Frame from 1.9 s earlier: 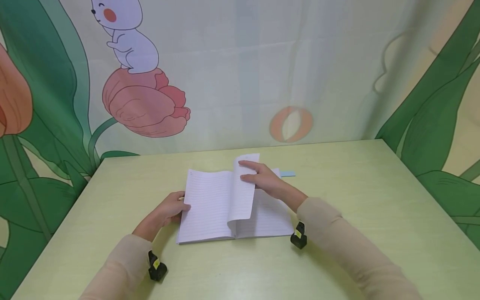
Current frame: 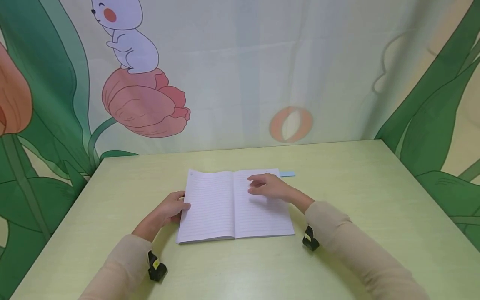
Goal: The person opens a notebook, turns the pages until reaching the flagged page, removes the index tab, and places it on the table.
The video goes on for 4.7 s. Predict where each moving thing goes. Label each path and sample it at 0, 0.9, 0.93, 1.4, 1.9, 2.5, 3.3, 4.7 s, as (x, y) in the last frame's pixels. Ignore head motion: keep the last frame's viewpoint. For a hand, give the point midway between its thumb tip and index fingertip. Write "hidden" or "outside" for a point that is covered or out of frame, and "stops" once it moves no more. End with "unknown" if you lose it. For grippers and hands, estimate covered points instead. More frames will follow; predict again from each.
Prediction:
right hand: (248, 182) (270, 179) (270, 179) (269, 179) (257, 178) (241, 178) (230, 202) (265, 182)

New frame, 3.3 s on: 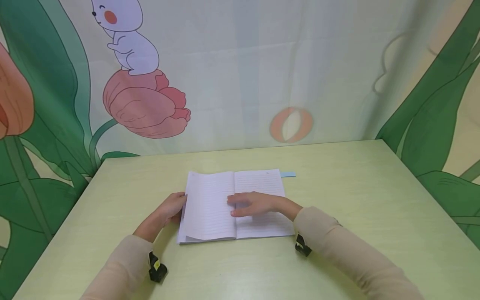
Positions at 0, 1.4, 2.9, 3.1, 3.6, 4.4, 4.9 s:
right hand: (231, 202) (266, 183) (257, 180) (251, 182) (244, 179) (228, 195) (227, 201)

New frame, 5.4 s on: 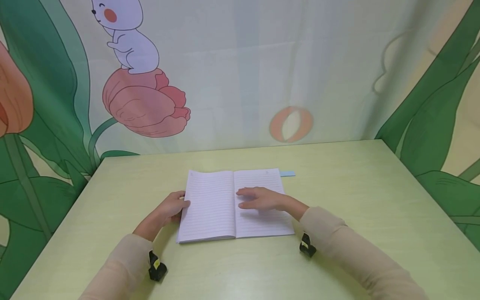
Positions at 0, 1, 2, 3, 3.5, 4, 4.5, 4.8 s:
right hand: (238, 195) (264, 178) (253, 177) (231, 204) (223, 215) (224, 218) (231, 208) (247, 196)

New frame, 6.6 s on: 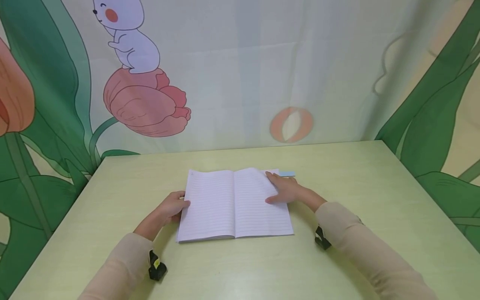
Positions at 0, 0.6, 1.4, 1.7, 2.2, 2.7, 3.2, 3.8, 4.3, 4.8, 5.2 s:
right hand: (265, 182) (256, 181) (232, 193) (225, 204) (226, 207) (246, 194) (261, 183) (266, 179) (263, 179) (245, 187) (241, 187)

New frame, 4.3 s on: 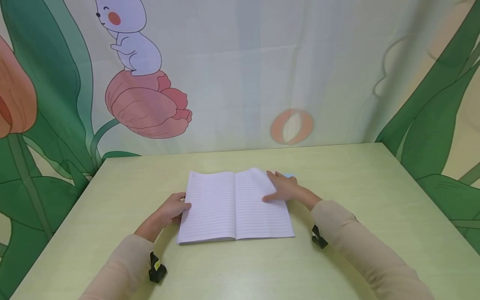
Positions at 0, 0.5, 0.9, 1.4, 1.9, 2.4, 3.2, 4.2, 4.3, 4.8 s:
right hand: (263, 181) (245, 188) (241, 188) (231, 196) (231, 215) (231, 215) (250, 195) (268, 179) unknown

